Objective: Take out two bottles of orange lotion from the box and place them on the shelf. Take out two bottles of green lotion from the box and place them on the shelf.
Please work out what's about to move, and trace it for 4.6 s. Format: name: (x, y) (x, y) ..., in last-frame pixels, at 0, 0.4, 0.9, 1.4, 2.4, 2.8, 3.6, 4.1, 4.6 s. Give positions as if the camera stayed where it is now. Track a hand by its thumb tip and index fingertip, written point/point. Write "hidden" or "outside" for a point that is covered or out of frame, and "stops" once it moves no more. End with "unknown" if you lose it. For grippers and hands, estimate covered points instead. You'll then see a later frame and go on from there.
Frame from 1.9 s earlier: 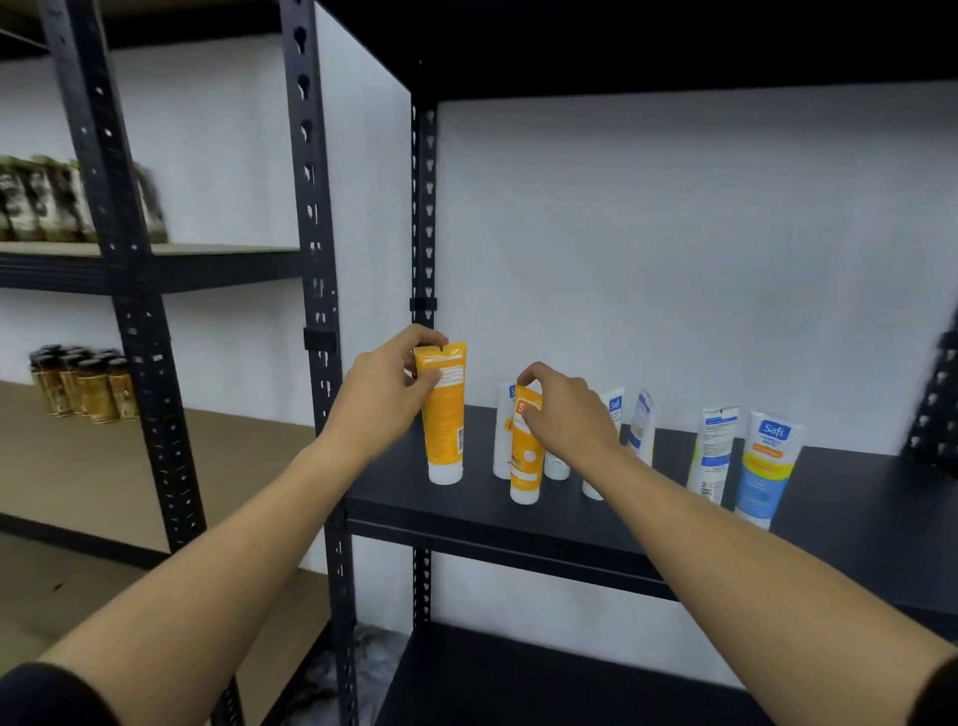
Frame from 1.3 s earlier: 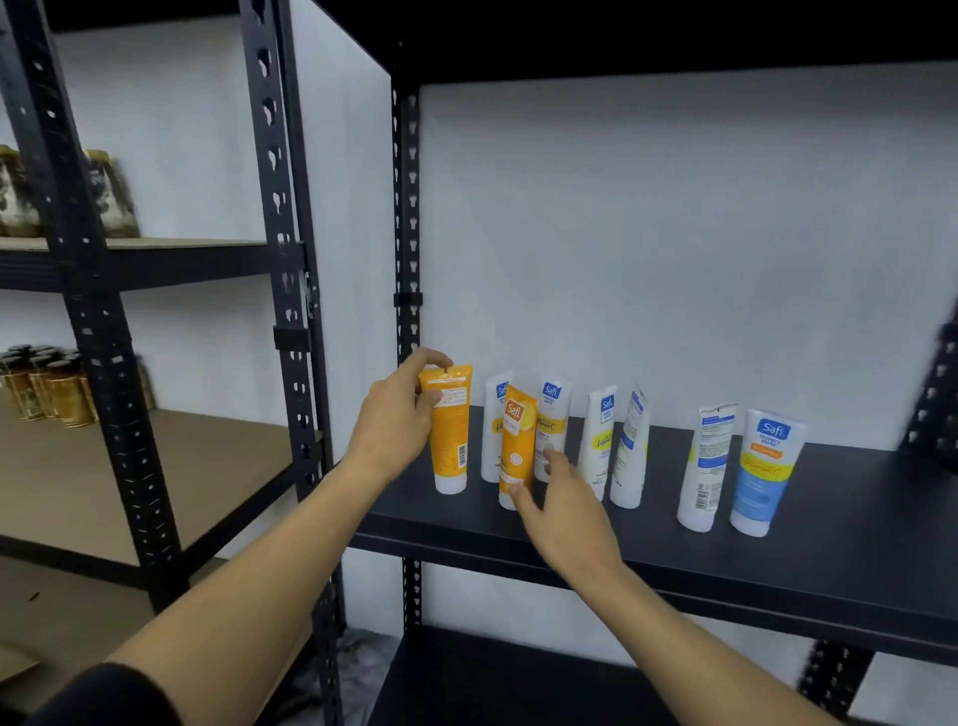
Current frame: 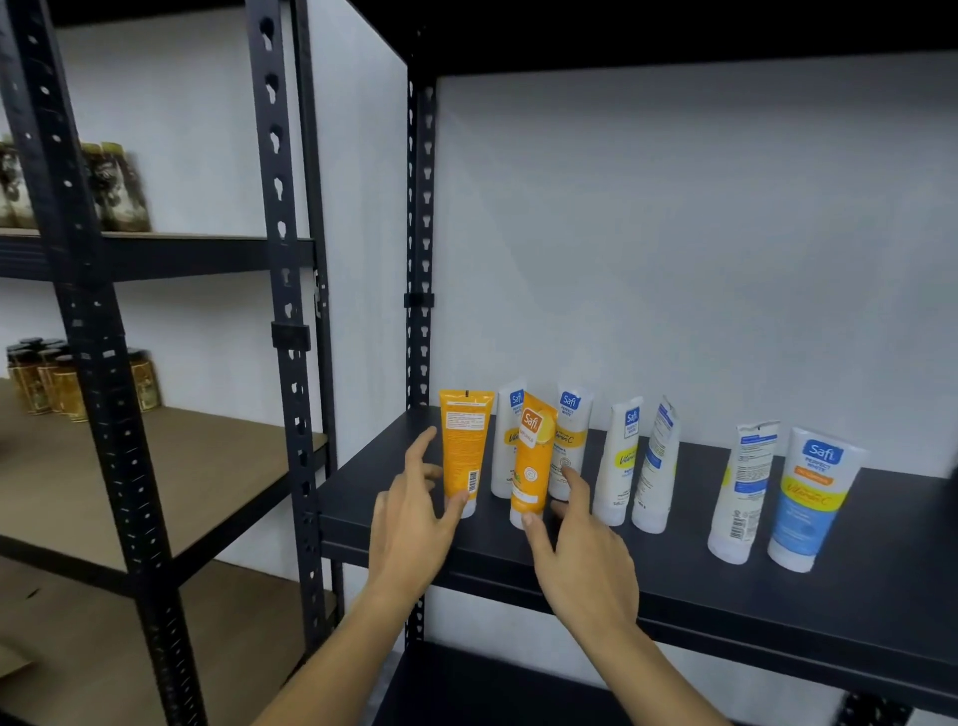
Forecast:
left hand: (469, 489)/(427, 427) (467, 492)/(430, 440) (461, 536)/(425, 494) outside/(470, 683) outside outside outside outside outside
right hand: (524, 502)/(563, 456) (523, 499)/(547, 464) (522, 549)/(549, 512) outside/(582, 701) outside outside outside outside outside

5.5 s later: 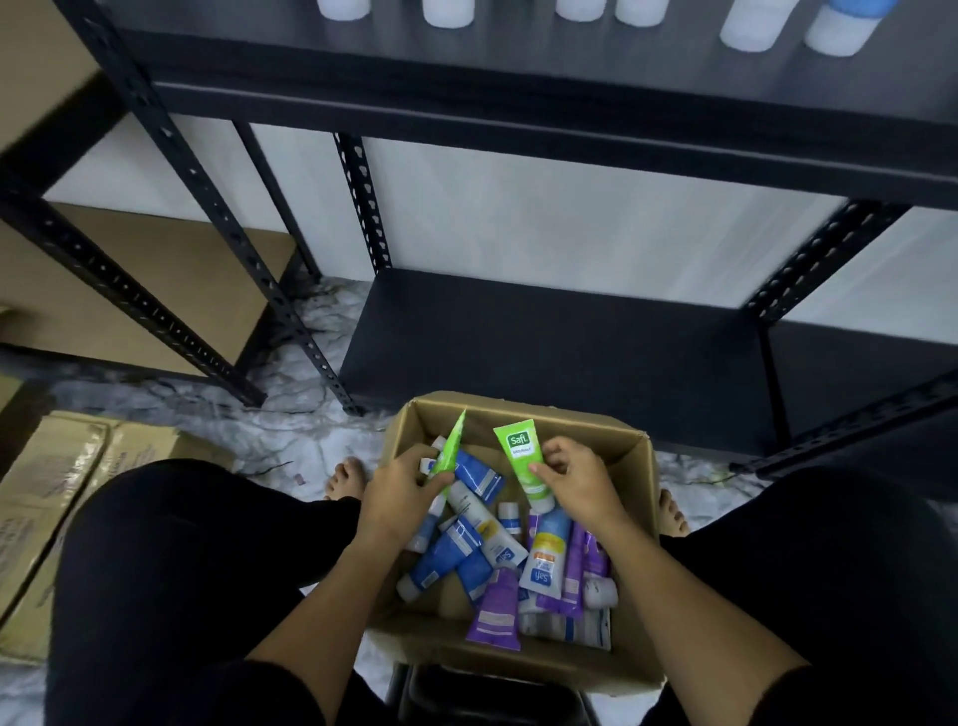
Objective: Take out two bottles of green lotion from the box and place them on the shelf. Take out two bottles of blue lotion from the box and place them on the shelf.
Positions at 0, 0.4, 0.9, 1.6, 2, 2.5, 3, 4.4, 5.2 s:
green lotion tube: (448, 455) (470, 438) (494, 330) outside outside outside outside stops
green lotion tube: (525, 464) (538, 460) (580, 349) outside outside outside outside outside outside
left hand: (454, 472)/(446, 458) (474, 463)/(464, 445) (504, 355)/(483, 323) outside outside outside (483, 44)/(494, 23) (470, 260)/(448, 179) (489, 528)/(489, 490)
right hand: (528, 469)/(533, 458) (541, 456)/(558, 432) (585, 351)/(620, 317) outside outside outside outside (591, 259)/(615, 180) (556, 532)/(559, 481)

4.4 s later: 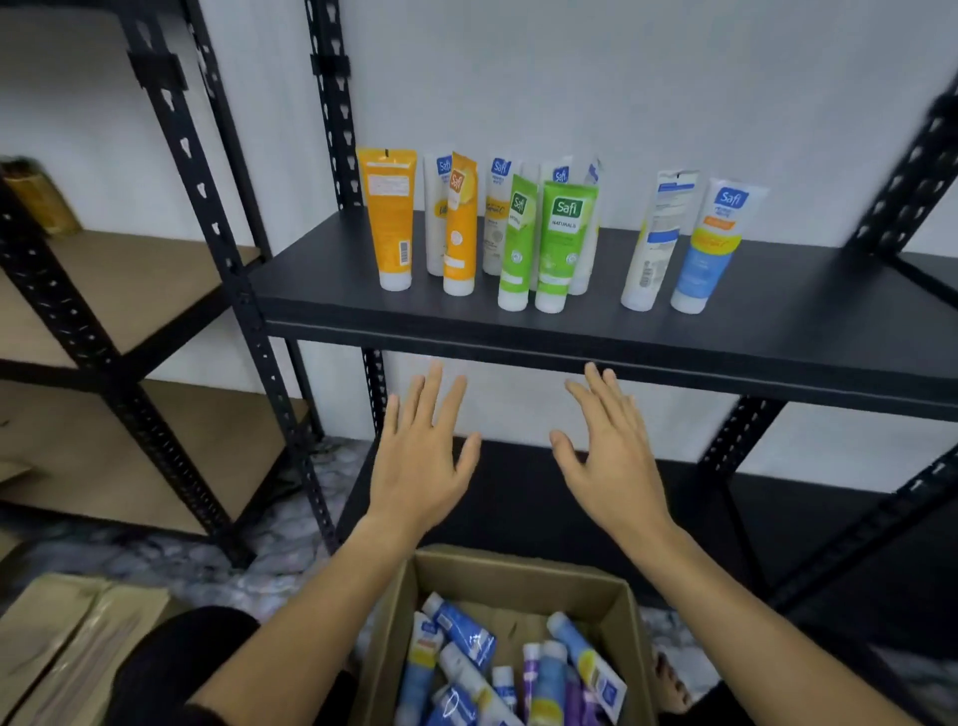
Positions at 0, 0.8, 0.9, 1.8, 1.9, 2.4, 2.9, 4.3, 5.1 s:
dark blue lotion tube: (449, 710) hidden hidden (457, 704) (459, 705) (463, 710) (463, 678) (442, 463) (321, 200)
light blue, yellow and white lotion tube: (549, 690) (547, 708) (547, 713) (543, 717) (542, 719) (525, 712) (523, 712) (537, 468) (438, 208)
left hand: (472, 432)/(457, 377) (486, 686)/(485, 645) (487, 706)/(492, 659) outside/(454, 665) outside/(456, 666) outside/(458, 680) (457, 721)/(459, 652) (449, 462)/(421, 400) (333, 197)/(276, 108)
right hand: (557, 431)/(567, 380) (552, 689)/(552, 632) (553, 691)/(543, 636) (562, 714)/(524, 680) (558, 712)/(524, 683) (553, 686)/(530, 664) (551, 696)/(532, 682) (528, 502)/(557, 452) (424, 236)/(459, 179)

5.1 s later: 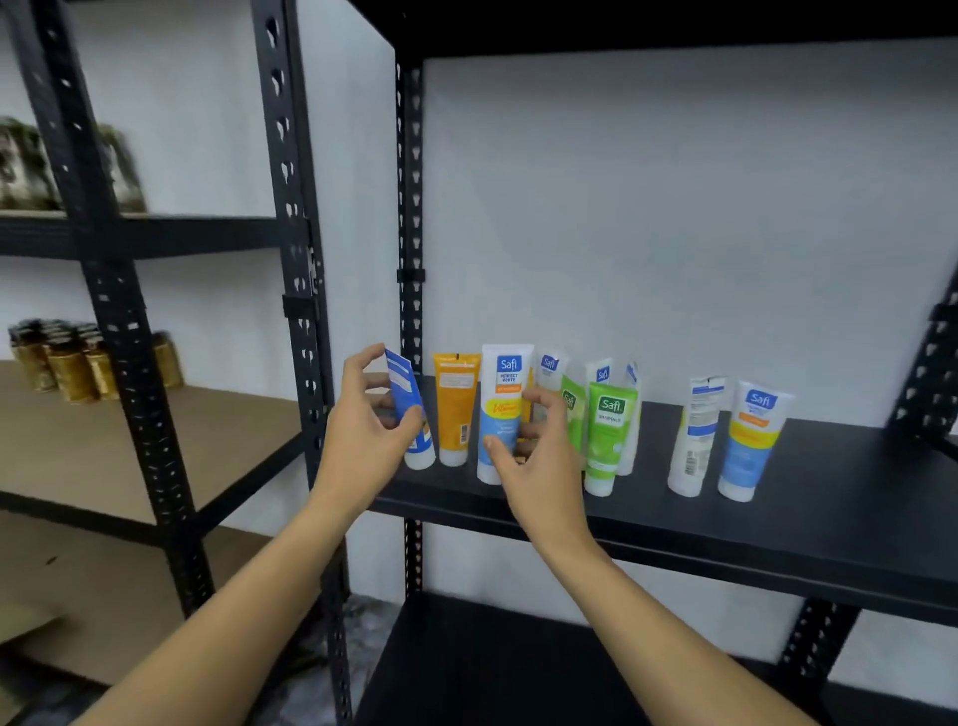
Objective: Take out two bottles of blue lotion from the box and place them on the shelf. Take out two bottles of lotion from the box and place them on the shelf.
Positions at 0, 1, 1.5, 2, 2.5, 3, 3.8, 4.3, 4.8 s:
dark blue lotion tube: (409, 409) (403, 412) (426, 415) stops
light blue, yellow and white lotion tube: (501, 412) (486, 424) (487, 423) (489, 422) (481, 434) stops
left hand: (418, 406)/(386, 344) (397, 405)/(393, 349) (421, 427)/(413, 380) (429, 440)/(419, 402) (421, 466)/(405, 438) (446, 553)/(418, 494) outside outside outside
right hand: (489, 437)/(522, 393) (468, 450)/(500, 408) (469, 452)/(501, 408) (470, 451)/(503, 404) (475, 494)/(513, 433) (503, 597)/(520, 520) outside outside outside

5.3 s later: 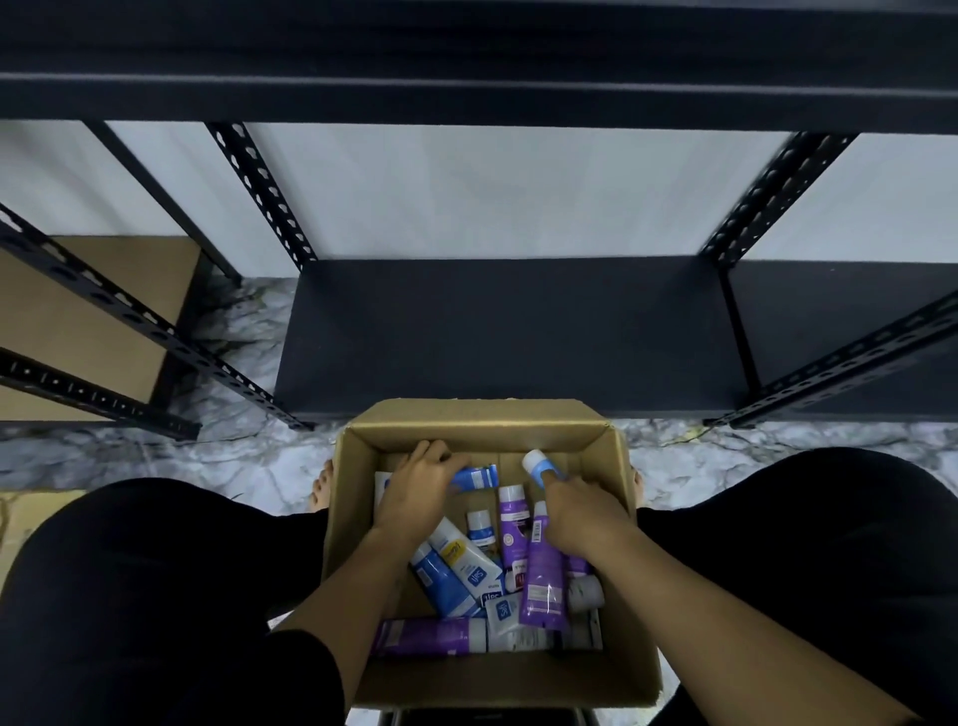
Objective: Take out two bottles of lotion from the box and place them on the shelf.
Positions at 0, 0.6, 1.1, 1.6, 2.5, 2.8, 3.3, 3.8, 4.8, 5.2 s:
dark blue lotion tube: (465, 479) (433, 492) (416, 487) (412, 490) (354, 202) hidden hidden hidden outside outside
light blue, yellow and white lotion tube: (545, 472) (540, 477) (524, 482) (521, 489) (553, 256) outside hidden outside outside outside
left hand: (458, 483)/(469, 454) (438, 505)/(439, 479) (416, 491)/(415, 467) (422, 509)/(409, 456) (406, 283)/(295, 122) unknown
right hand: (558, 515)/(549, 475) (558, 497)/(550, 471) (543, 475)/(531, 449) (534, 473)/(532, 448) (580, 185)/(583, 101) unknown

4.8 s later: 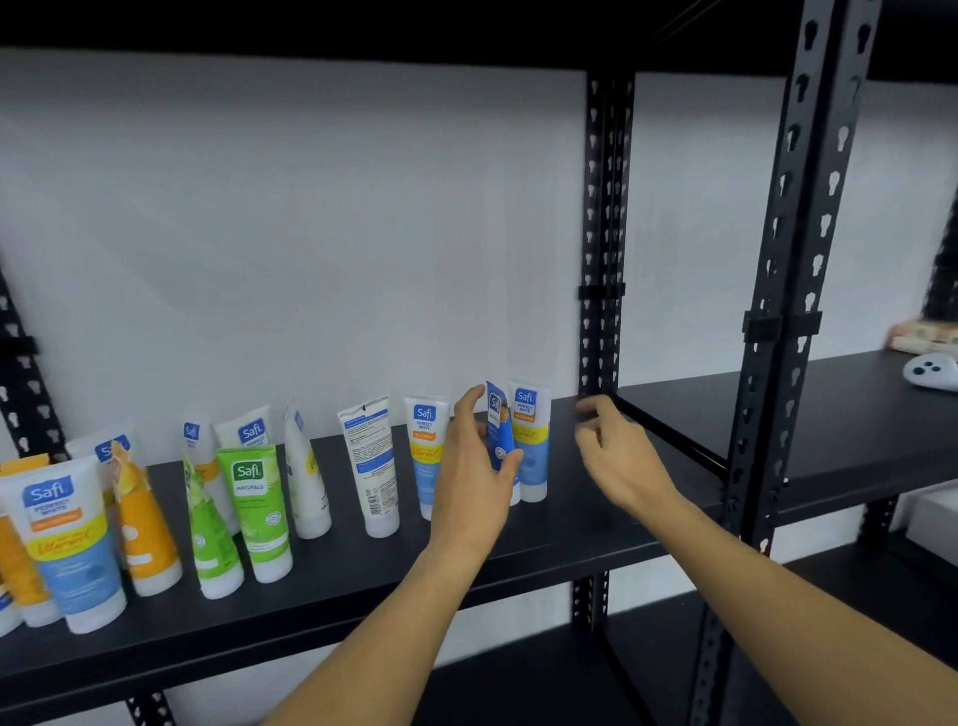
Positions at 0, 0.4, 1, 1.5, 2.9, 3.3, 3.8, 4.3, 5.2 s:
dark blue lotion tube: (500, 434) (494, 431) (497, 437) (506, 459) stops
left hand: (519, 452)/(486, 387) (506, 452)/(477, 395) (513, 464)/(470, 421) (521, 524)/(482, 489) outside outside outside outside outside
right hand: (584, 429)/(577, 410) (573, 488)/(571, 458) (573, 488)/(572, 459) (571, 504)/(575, 471) outside outside outside outside outside

